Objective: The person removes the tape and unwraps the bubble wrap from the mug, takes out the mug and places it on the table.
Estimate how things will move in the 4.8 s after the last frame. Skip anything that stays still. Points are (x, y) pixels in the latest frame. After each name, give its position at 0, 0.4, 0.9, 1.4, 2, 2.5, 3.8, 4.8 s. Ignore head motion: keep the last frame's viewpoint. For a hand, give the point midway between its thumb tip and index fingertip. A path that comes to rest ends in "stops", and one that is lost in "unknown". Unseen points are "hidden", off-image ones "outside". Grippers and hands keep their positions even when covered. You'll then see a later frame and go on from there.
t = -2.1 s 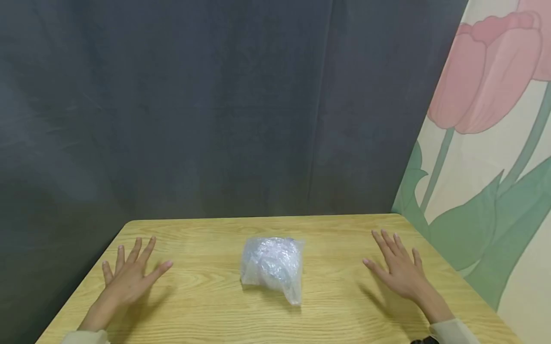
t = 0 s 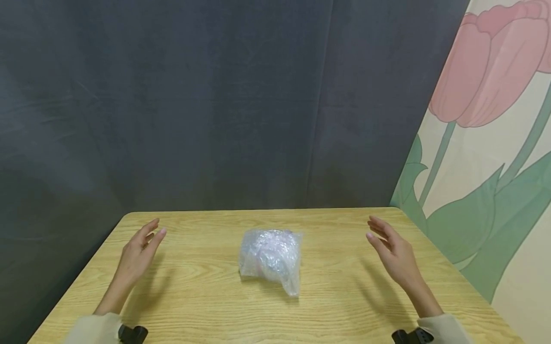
left hand: (166, 225) (173, 223) (185, 221) (195, 221) (206, 221) (215, 222) (240, 228) (252, 231)
right hand: (376, 225) (368, 224) (357, 224) (347, 225) (338, 227) (328, 229) (309, 237) (294, 242)

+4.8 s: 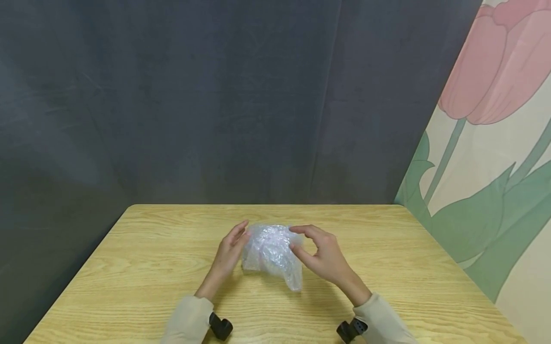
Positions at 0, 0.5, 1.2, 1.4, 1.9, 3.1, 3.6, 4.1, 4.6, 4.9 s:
left hand: (255, 227) (259, 227) (262, 228) (262, 228) (263, 228) (263, 228) (268, 229) unknown
right hand: (297, 238) (289, 244) (282, 249) (282, 251) (284, 250) (284, 247) (285, 247) (285, 247) (285, 244) (286, 242)

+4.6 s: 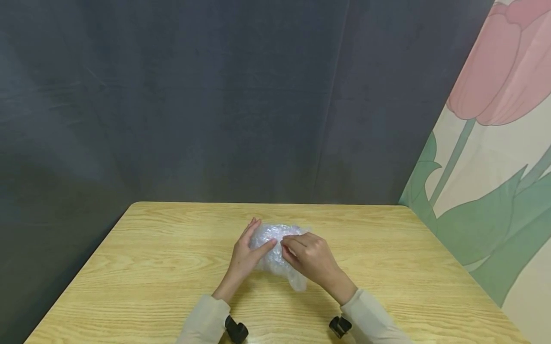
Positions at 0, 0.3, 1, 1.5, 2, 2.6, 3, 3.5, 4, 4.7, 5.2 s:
right hand: (289, 245) (290, 243) (291, 238) (300, 226) (309, 218) (314, 215) (301, 229) (301, 230) (304, 225) (310, 218) (315, 215)

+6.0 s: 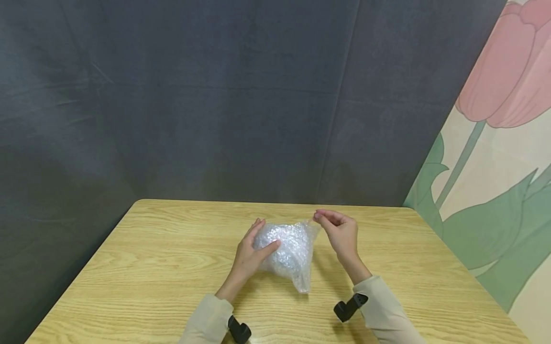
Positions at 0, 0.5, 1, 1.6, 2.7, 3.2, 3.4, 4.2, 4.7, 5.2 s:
right hand: (323, 214) (326, 213) (326, 213) (326, 214) (310, 224) (309, 223) (309, 223) (318, 211) (325, 207) (328, 207)

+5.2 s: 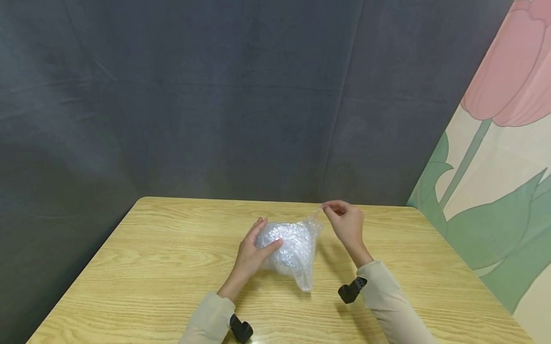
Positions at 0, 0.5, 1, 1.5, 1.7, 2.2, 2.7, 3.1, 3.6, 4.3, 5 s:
right hand: (330, 206) (333, 208) (335, 212) (338, 215) (339, 216) (340, 220) (337, 220) (338, 222) (341, 223) (349, 223) (342, 215)

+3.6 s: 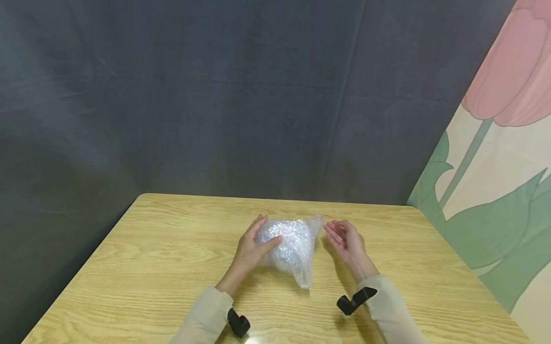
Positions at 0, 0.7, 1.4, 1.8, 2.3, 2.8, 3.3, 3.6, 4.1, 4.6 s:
left hand: (281, 226) (281, 226) (280, 225) (278, 223) (266, 218) (267, 216) (274, 216) (279, 218) (289, 223) (292, 225)
right hand: (341, 221) (348, 221) (341, 213) (335, 213) (325, 217) (314, 224) (308, 227) (306, 228) stops

